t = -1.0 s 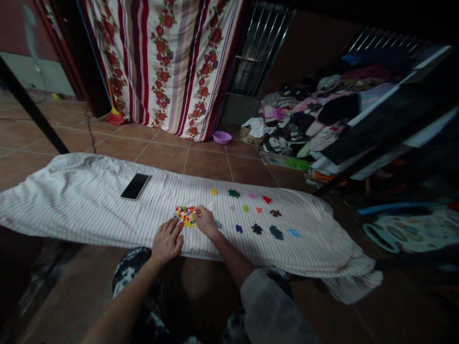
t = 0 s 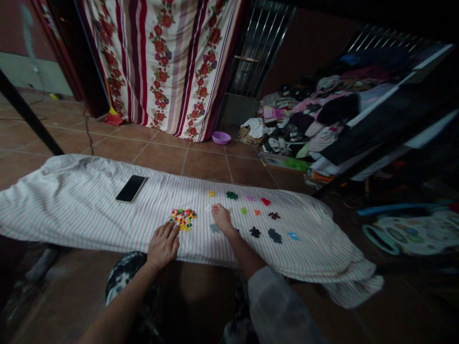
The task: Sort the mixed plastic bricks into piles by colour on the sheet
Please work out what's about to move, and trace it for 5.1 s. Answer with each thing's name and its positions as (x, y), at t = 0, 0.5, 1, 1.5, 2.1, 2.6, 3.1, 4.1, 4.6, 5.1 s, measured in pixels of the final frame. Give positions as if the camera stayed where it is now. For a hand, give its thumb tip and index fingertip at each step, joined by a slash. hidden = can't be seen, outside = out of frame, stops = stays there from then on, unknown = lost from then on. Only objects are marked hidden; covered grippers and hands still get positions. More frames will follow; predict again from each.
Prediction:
small white brick: hidden hidden hidden (180, 230) (189, 225) (194, 230) (197, 226) (212, 206) stops
right hand: (215, 212)/(211, 208) (214, 213)/(211, 211) (190, 229)/(185, 228) (183, 234)/(178, 231) (189, 228)/(187, 228) (195, 228)/(194, 228) (197, 226)/(195, 229) (216, 210)/(211, 204) stops

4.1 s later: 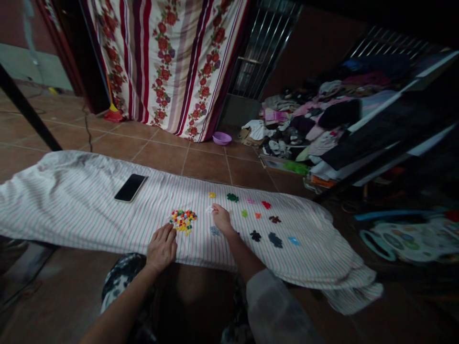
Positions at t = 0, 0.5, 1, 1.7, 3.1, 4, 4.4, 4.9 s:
small white brick: hidden hidden hidden (192, 216) (205, 210) (209, 205) hidden hidden
right hand: (216, 212)/(211, 206) (214, 213)/(209, 208) (214, 213)/(210, 208) (194, 221)/(190, 219) (208, 213)/(203, 211) (215, 209)/(207, 204) (201, 221)/(195, 217) (193, 235)/(188, 228)

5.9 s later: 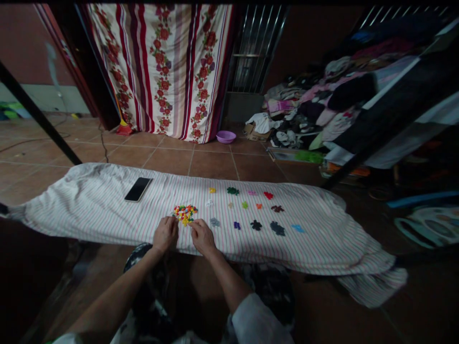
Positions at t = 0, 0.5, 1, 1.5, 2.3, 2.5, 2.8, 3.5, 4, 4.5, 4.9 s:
small white brick: hidden (178, 214) (176, 217) (178, 215) (206, 200) (206, 200) (208, 200) hidden hidden hidden hidden
left hand: (176, 222)/(178, 222) (180, 218)/(180, 218) (178, 220)/(179, 220) (179, 217)/(177, 218) (203, 201)/(207, 200) (204, 201)/(208, 200) (206, 202)/(209, 200) (201, 199)/(203, 195) (176, 224)/(176, 215) (182, 227)/(181, 210) (179, 222)/(180, 208)
right hand: (194, 230)/(187, 225) (194, 230)/(187, 226) (196, 236)/(188, 231) (199, 238)/(193, 233) (199, 239)/(193, 234) (199, 239)/(193, 233) (199, 240)/(193, 234) (199, 240)/(193, 234) (199, 238)/(193, 233) (201, 236)/(193, 233) (198, 228)/(192, 223)

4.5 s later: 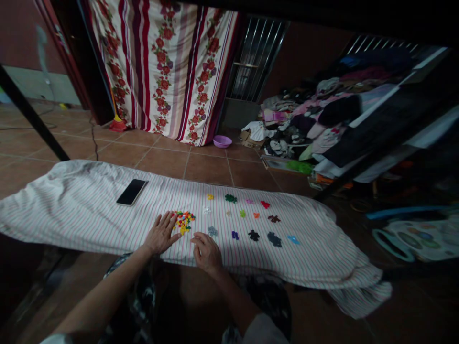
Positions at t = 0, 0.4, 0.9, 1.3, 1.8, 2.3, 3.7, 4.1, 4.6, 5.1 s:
small beige brick: hidden hidden hidden hidden (176, 216) (180, 217) (228, 214) (228, 213) hidden hidden
left hand: (178, 235)/(177, 216) (175, 230)/(176, 215) (166, 224)/(167, 216) stops
right hand: (198, 246)/(190, 242) (195, 238)/(189, 231) (180, 223)/(176, 223) (175, 221)/(174, 222) (176, 221)/(175, 222) (181, 220)/(180, 220) (235, 216)/(230, 215) (234, 216)/(230, 214) (192, 219)/(189, 217) (174, 221)/(171, 220)

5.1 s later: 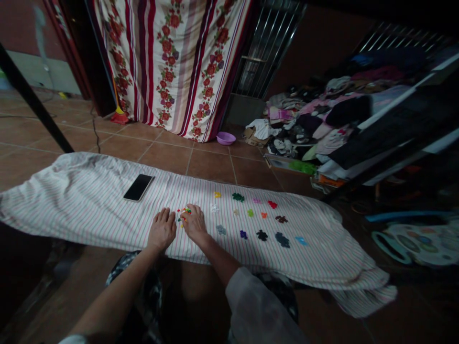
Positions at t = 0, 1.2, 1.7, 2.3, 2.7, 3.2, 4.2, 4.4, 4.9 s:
small beige brick: hidden (192, 213) (218, 211) (236, 211) (232, 209) (232, 209) hidden hidden hidden
right hand: (182, 219)/(179, 218) (194, 217)/(190, 217) (220, 213)/(216, 211) (241, 214)/(236, 211) (235, 215)/(230, 209) (233, 212)/(230, 207) (195, 217)/(191, 217) (186, 218)/(182, 217) (181, 216)/(178, 216)

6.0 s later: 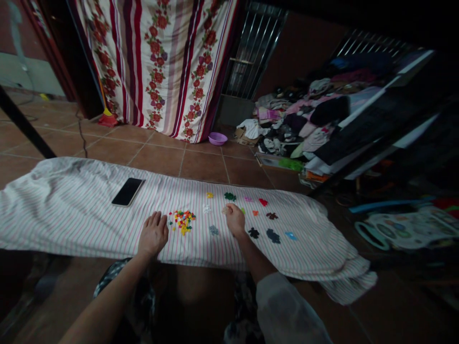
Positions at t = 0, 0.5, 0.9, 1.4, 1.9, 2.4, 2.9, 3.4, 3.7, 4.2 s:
right hand: (227, 209)/(224, 206) (232, 214)/(227, 211) (231, 215)/(226, 211) (231, 217)/(226, 213) (232, 216)/(227, 213) (205, 216)/(200, 214) (186, 218)/(180, 218) stops

